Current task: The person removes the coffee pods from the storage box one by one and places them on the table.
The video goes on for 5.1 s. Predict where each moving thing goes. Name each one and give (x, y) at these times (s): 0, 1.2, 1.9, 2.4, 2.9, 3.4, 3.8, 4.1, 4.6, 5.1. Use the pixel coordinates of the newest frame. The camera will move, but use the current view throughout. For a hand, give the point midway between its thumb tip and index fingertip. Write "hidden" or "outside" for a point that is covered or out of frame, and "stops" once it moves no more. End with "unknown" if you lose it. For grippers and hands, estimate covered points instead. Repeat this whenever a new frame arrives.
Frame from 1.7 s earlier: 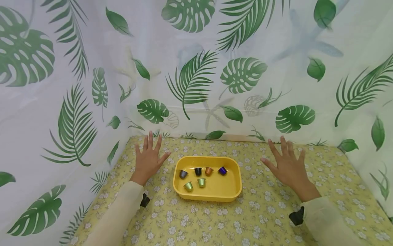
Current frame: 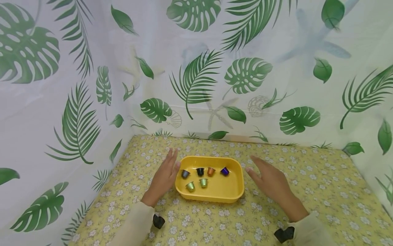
left hand: (186, 153) (192, 160) stops
right hand: (251, 159) (228, 169) (220, 174) (216, 177) (211, 177) (209, 176) (207, 176) (207, 177) (212, 178) (210, 178)

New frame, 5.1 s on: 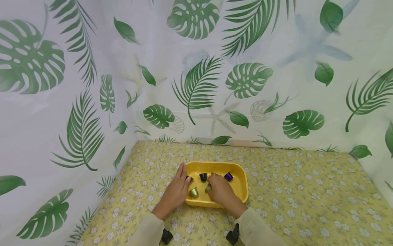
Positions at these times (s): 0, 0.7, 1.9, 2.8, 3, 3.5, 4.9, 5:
light green coffee pod: (209, 188) (214, 186) (224, 186) (233, 184) (236, 183) (242, 182) (254, 178) (255, 178)
right hand: (213, 183) (217, 183) (227, 182) (235, 179) (238, 179) (243, 177) (254, 173) (254, 173)

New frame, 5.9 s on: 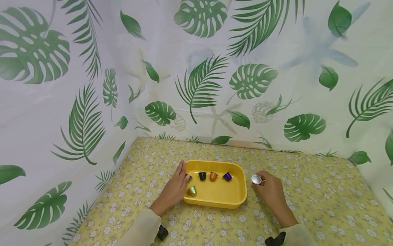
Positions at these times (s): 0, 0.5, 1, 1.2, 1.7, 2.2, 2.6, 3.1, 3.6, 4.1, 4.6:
right hand: (256, 174) (255, 175) (255, 175) (254, 175) (256, 176) (259, 180) (259, 180) (257, 174) (251, 170) (244, 169) (235, 169)

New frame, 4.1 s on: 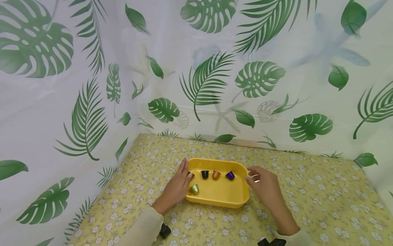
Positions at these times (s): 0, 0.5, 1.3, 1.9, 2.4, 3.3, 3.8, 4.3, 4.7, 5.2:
right hand: (248, 168) (239, 169) (229, 171) (225, 171) (223, 170) (220, 174) (218, 175) (218, 174) (217, 176) (217, 178)

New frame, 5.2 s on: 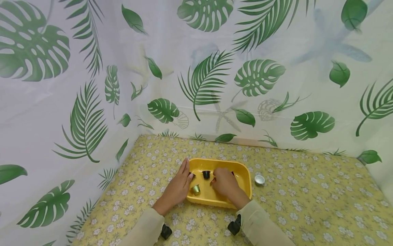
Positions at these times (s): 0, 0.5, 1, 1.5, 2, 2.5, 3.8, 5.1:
copper coffee pod: (213, 181) (214, 182) (216, 181) (218, 180) (224, 182) (228, 183) (246, 184) (268, 182)
right hand: (218, 178) (220, 179) (218, 177) (220, 177) (226, 178) (229, 179) (248, 180) (267, 176)

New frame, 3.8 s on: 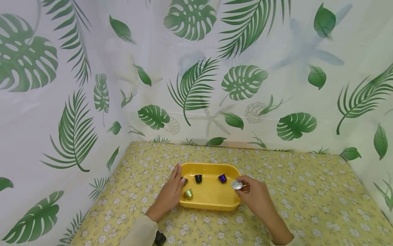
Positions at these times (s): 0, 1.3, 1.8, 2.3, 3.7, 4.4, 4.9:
copper coffee pod: (237, 185) (257, 182) (262, 180) (265, 181) (263, 182) stops
right hand: (238, 181) (256, 176) (260, 175) (263, 176) stops

